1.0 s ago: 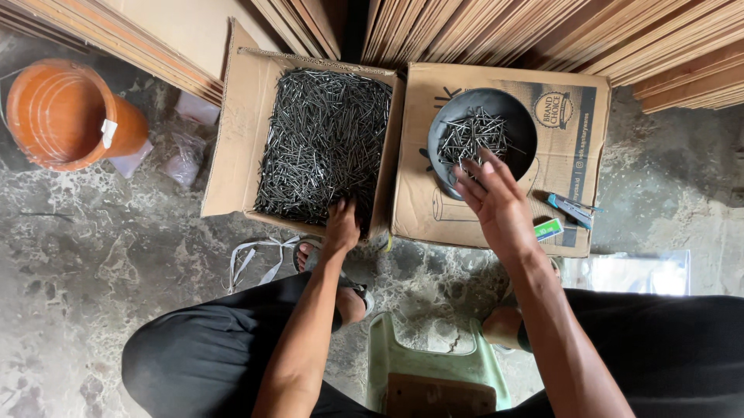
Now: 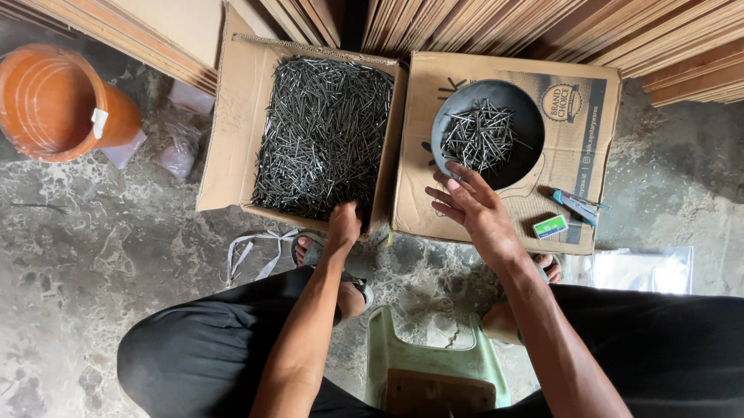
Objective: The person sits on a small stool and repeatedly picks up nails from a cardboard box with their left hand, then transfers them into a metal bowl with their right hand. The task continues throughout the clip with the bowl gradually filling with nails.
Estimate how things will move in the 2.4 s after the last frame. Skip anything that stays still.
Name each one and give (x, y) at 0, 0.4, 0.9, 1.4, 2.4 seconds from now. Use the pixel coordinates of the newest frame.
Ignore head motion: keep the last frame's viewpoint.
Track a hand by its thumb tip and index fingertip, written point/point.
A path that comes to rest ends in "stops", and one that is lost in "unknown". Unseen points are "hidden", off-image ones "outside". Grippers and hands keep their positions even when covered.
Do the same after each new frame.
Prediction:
small bunch of steel nails: hidden hidden (383, 154) (467, 182) hidden
left hand: (357, 219)/(359, 214) (360, 214)/(360, 211) (383, 156)/(386, 154) (477, 190)/(477, 173) (358, 225)/(358, 204)
right hand: (451, 182)/(447, 163) (452, 180)/(446, 164) (441, 184)/(432, 176) (483, 174)/(467, 167) (476, 174)/(472, 153)

